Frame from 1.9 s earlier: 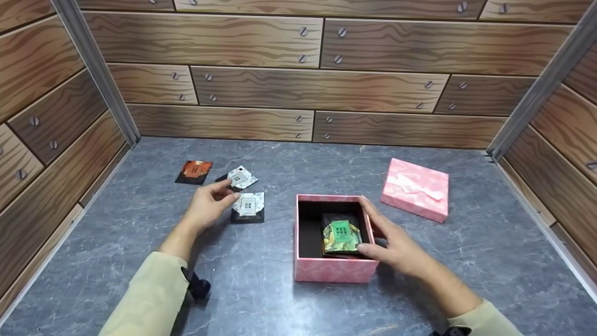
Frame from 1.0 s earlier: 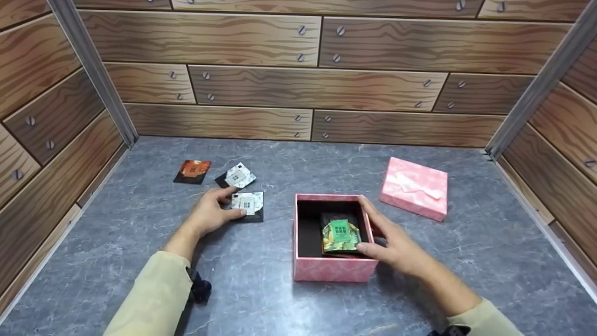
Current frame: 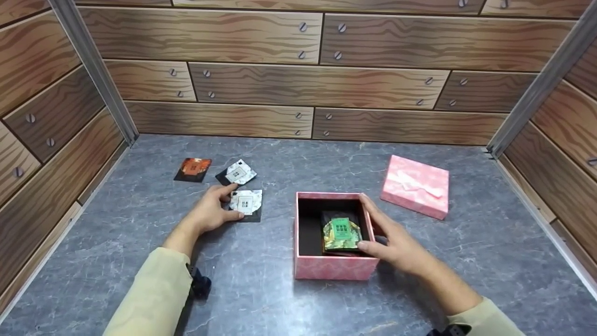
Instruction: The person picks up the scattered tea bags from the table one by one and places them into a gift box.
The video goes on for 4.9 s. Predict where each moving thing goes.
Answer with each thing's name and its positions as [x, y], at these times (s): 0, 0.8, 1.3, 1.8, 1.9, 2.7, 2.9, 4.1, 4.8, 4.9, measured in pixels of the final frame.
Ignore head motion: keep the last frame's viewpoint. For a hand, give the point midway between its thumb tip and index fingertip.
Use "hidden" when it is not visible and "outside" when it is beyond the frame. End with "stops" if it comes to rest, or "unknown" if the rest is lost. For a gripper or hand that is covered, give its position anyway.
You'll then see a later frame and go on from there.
white and black tea bag: [245, 205] [244, 204] [243, 204] [243, 202] [244, 202] [276, 188] [287, 189] [339, 217] [345, 227] [345, 227]
left hand: [251, 203] [251, 202] [250, 202] [248, 197] [248, 197] [280, 183] [295, 184] [345, 210] [347, 226] [345, 227]

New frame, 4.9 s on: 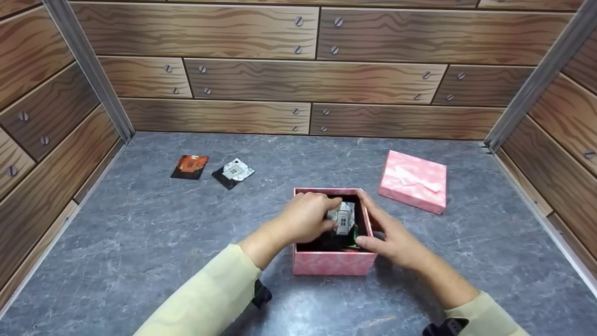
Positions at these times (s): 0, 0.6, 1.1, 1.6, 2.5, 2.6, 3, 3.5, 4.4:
orange and black tea bag: [190, 166] [190, 166] [190, 166] [190, 166] [194, 164] [195, 165] [195, 170] [198, 189] [193, 198]
left hand: [343, 223] [340, 223] [344, 207] [253, 148] [207, 166] [208, 167] [206, 175] [206, 183] [206, 192]

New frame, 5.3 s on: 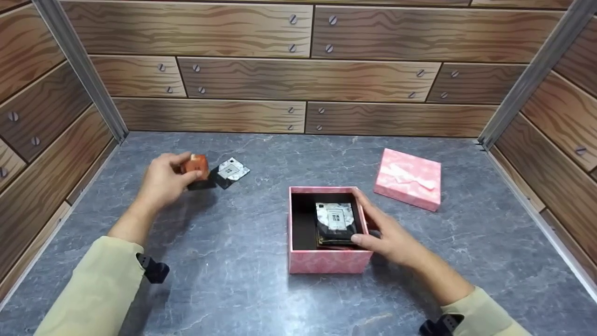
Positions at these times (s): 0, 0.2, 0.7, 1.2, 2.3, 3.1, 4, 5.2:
orange and black tea bag: [197, 172] [217, 167] [248, 174] [278, 183] [334, 209] [337, 217] stops
left hand: [210, 168] [227, 165] [258, 171] [287, 180] [341, 207] [344, 217] [335, 224] [337, 205]

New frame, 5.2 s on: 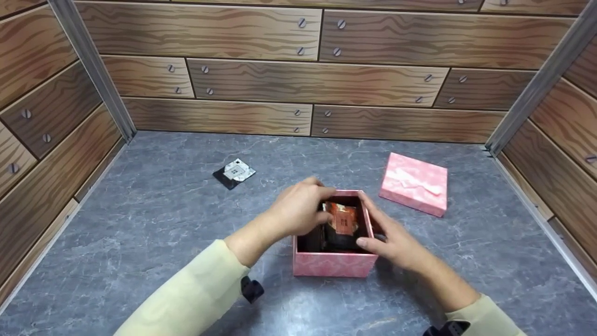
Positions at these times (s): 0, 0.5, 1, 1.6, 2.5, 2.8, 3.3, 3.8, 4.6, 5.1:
white and black tea bag: [234, 174] [234, 174] [234, 174] [242, 167] [241, 168] [240, 175] [234, 192] [243, 191] [315, 190] [339, 213]
left hand: [343, 208] [269, 151] [237, 163] [236, 171] [239, 175] [242, 183] [240, 199] [246, 194] [311, 192] [341, 215]

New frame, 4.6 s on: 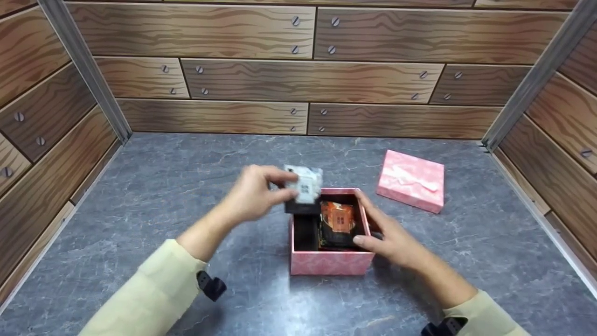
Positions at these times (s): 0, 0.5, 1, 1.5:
white and black tea bag: [303, 189] [334, 212] [340, 219] [341, 220]
left hand: [307, 191] [338, 213] [338, 225] [337, 227]

